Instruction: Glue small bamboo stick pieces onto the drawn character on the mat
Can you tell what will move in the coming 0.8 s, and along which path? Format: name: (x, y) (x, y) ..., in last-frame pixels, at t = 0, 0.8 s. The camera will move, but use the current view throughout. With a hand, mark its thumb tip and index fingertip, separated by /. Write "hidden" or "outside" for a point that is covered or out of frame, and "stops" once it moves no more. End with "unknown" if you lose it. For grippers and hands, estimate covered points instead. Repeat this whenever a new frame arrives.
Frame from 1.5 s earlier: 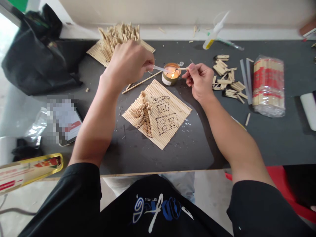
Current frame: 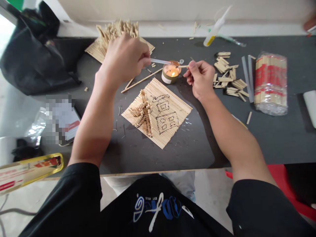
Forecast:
right hand: (192, 60)/(190, 71) (187, 65)/(187, 70)

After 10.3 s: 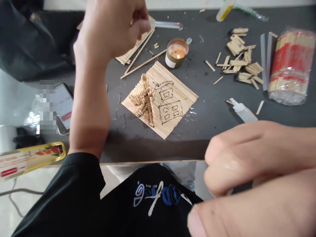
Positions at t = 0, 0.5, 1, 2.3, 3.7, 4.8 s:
translucent hot glue stick: (164, 24) (168, 26) (165, 30) (164, 47) (163, 47) (166, 42)
short bamboo stick piece: (210, 66) (210, 66) hidden (199, 42) (192, 45) (189, 47)
left hand: (150, 31)/(147, 27) (148, 26)/(149, 32) (149, 31)/(148, 36) (156, 44)/(155, 47) (157, 45)/(155, 48) (151, 35)/(150, 52)

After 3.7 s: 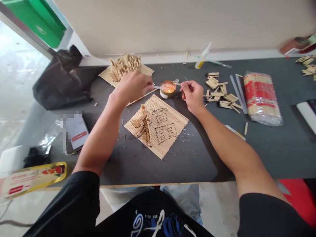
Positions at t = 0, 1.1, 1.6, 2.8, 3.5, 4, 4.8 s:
short bamboo stick piece: (179, 84) (177, 86) (175, 88) (177, 86) (177, 86) (177, 86) (170, 84)
left hand: (153, 86)/(152, 87) (148, 81)/(148, 90) (155, 83)/(151, 93) (153, 85)/(154, 90) (153, 81)/(155, 81) (151, 83)/(155, 84) (146, 81)/(148, 79)
right hand: (184, 82)/(182, 86) (182, 83)/(182, 90) (180, 85)/(180, 90) (183, 83)/(182, 90) (182, 83)/(181, 90) (182, 82)/(182, 89) (174, 84)/(173, 84)

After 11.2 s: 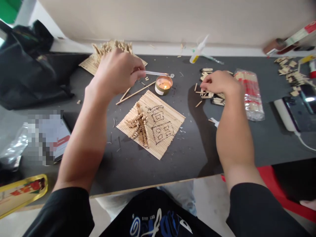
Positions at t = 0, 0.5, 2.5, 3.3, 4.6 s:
short bamboo stick piece: (196, 87) (196, 87) hidden (200, 97) hidden
right hand: (200, 87)/(203, 88) (194, 92)/(196, 92) unknown

